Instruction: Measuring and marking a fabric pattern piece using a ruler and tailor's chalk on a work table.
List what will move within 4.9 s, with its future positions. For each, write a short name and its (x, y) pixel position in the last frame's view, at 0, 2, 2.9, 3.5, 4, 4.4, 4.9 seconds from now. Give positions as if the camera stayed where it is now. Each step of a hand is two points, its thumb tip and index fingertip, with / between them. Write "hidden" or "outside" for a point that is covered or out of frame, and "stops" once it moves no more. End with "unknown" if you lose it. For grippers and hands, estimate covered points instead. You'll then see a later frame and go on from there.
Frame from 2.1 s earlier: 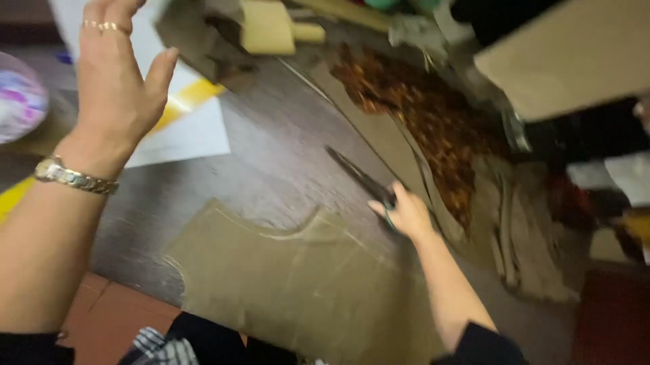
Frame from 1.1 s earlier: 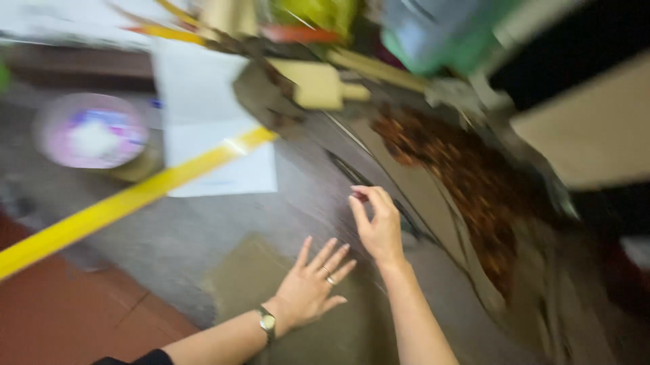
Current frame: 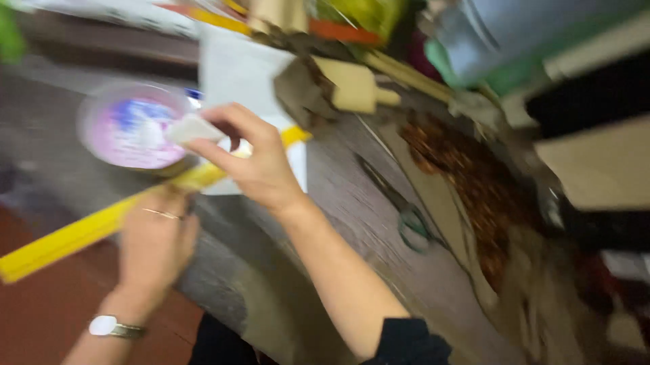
long yellow ruler: (152, 201) (3, 219) (347, 205) (291, 209) (134, 333) outside (183, 351)
white tailor's chalk: (195, 131) (330, 267) (377, 253) (347, 302) (301, 264) (306, 243) (306, 258)
left hand: (193, 217)/(188, 198) (38, 358)/(34, 346) (319, 256)/(334, 251) (301, 289)/(301, 269) (228, 359)/(214, 339) (227, 339)/(218, 326) (215, 323)/(199, 317)
right hand: (192, 146)/(204, 129) (328, 275)/(330, 274) (379, 260)/(372, 256) (347, 314)/(337, 295) (301, 271)/(305, 272) (306, 250)/(299, 243) (303, 265)/(295, 255)

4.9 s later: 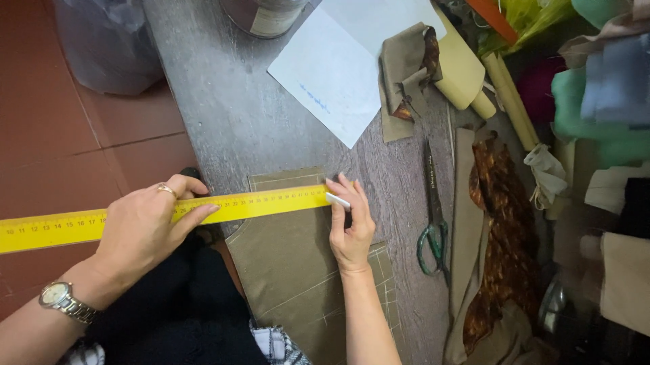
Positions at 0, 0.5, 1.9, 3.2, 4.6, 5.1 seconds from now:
long yellow ruler: (162, 216) (165, 214) (161, 210) (153, 213) (283, 201) outside
white tailor's chalk: (338, 200) (335, 200) (333, 198) (252, 169) (329, 183) outside
left hand: (211, 208)/(198, 193) (209, 203)/(197, 194) (210, 201)/(199, 195) (296, 230)/(303, 209) unknown
right hand: (336, 202)/(334, 188) (333, 200)/(330, 186) (331, 199)/(330, 184) (252, 175)/(248, 168) (331, 195)/(336, 177) outside

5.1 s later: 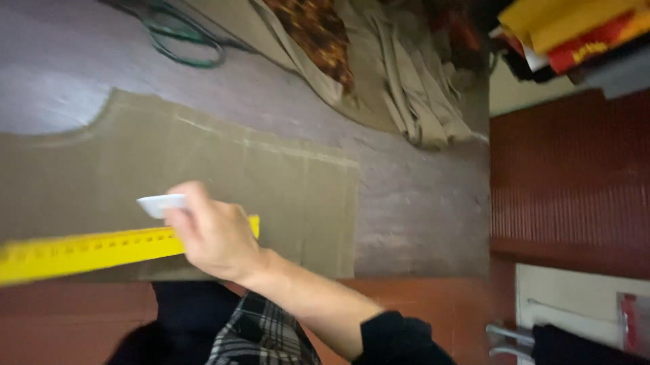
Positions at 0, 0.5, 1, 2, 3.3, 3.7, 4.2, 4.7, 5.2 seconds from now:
long yellow ruler: (71, 255) (161, 343) (303, 192) (340, 254) (342, 254) (340, 252) (343, 253) (341, 255) (335, 288)
white tailor's chalk: (162, 205) (307, 251) (391, 172) (394, 167) (377, 161) (372, 168) (365, 159) (368, 190) (367, 198)
right hand: (174, 214)/(175, 200) (313, 253)/(306, 249) (395, 173)/(391, 178) (393, 168)/(393, 164) (383, 163)/(382, 152) (377, 169)/(374, 159) (368, 165)/(365, 155) (367, 194)/(364, 183) (369, 200)/(366, 188)

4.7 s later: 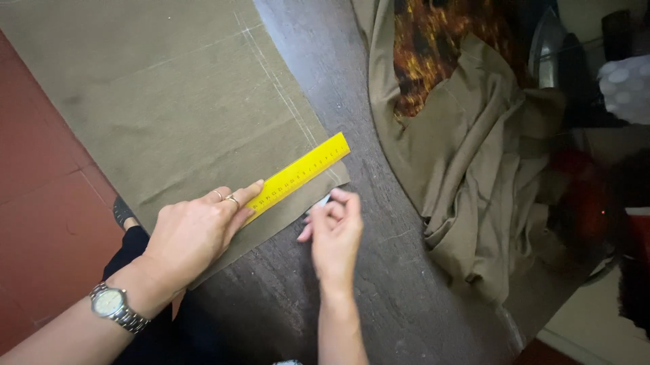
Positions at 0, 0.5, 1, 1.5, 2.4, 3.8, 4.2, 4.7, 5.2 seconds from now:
long yellow ruler: (208, 231) (150, 252) (127, 278) (125, 280) (70, 297) (65, 295) (42, 299) outside outside
white tailor's chalk: (322, 204) (312, 212) (311, 212) (307, 214) (252, 252) (205, 275) (129, 320) (131, 298) (259, 156)
left hand: (253, 214)/(260, 183) (188, 243)/(202, 204) (167, 267)/(184, 227) (172, 261)/(187, 227) (118, 287)/(137, 245) (120, 280)/(140, 242) (99, 282)/(123, 237) outside (164, 19)/(181, 44)
right hand: (315, 206)/(327, 194) (310, 214)/(323, 202) (307, 214)/(322, 203) (302, 214)/(316, 207) (248, 253)/(265, 239) (202, 277)/(218, 269) (132, 326)/(146, 302) (143, 292)/(145, 286) (270, 156)/(272, 165)

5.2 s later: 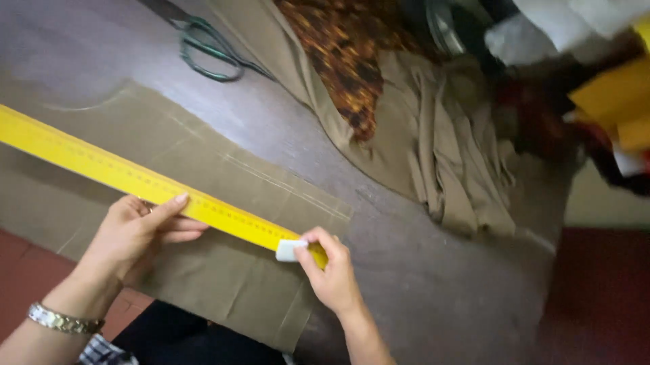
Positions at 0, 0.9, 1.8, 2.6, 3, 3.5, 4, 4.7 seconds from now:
long yellow ruler: (147, 187) (215, 160) (224, 159) stops
white tailor's chalk: (291, 250) (383, 191) (363, 207) (340, 202) (381, 205) (361, 201) (347, 193) (355, 197)
left hand: (188, 204)/(201, 207) (220, 160)/(220, 171) (229, 158)/(226, 171) (231, 156)/(230, 169) stops
right hand: (299, 247)/(302, 250) (388, 188)/(389, 190) (365, 210)/(364, 206) (345, 206)/(345, 207) (382, 206)/(381, 205) (361, 202)/(358, 203) (345, 196)/(344, 196) (352, 198)/(351, 200)

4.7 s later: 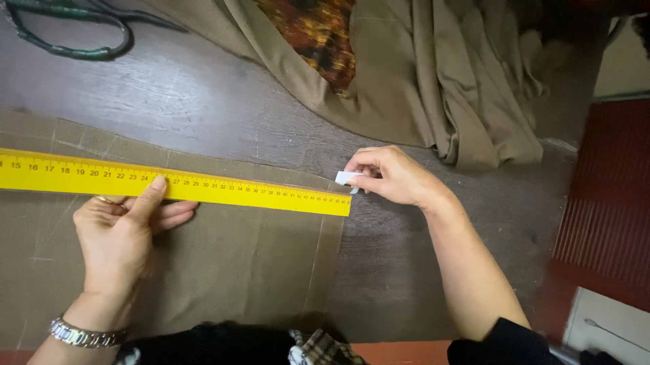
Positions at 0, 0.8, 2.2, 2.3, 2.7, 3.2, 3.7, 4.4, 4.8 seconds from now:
long yellow ruler: (157, 184) (111, 189) (12, 178) (9, 179) outside outside outside (19, 163) (17, 162)
white tailor's chalk: (348, 178) (283, 165) (270, 163) (270, 164) (241, 161) (193, 155) (163, 151) (164, 151) (153, 151)
left hand: (165, 181)/(175, 193) (125, 188)/(138, 206) (18, 174)/(40, 180) (19, 173)/(40, 180) (11, 169)/(29, 170) (10, 166)/(34, 165) outside/(22, 167) (33, 163)/(39, 167) (32, 162)/(34, 164)
right hand: (345, 182)/(345, 182) (279, 170)/(283, 172) (263, 169)/(274, 174) (263, 170)/(272, 175) (237, 167)/(248, 171) (191, 161)/(202, 164) (166, 161)/(166, 160) (173, 161)/(169, 159) (160, 163)/(160, 161)

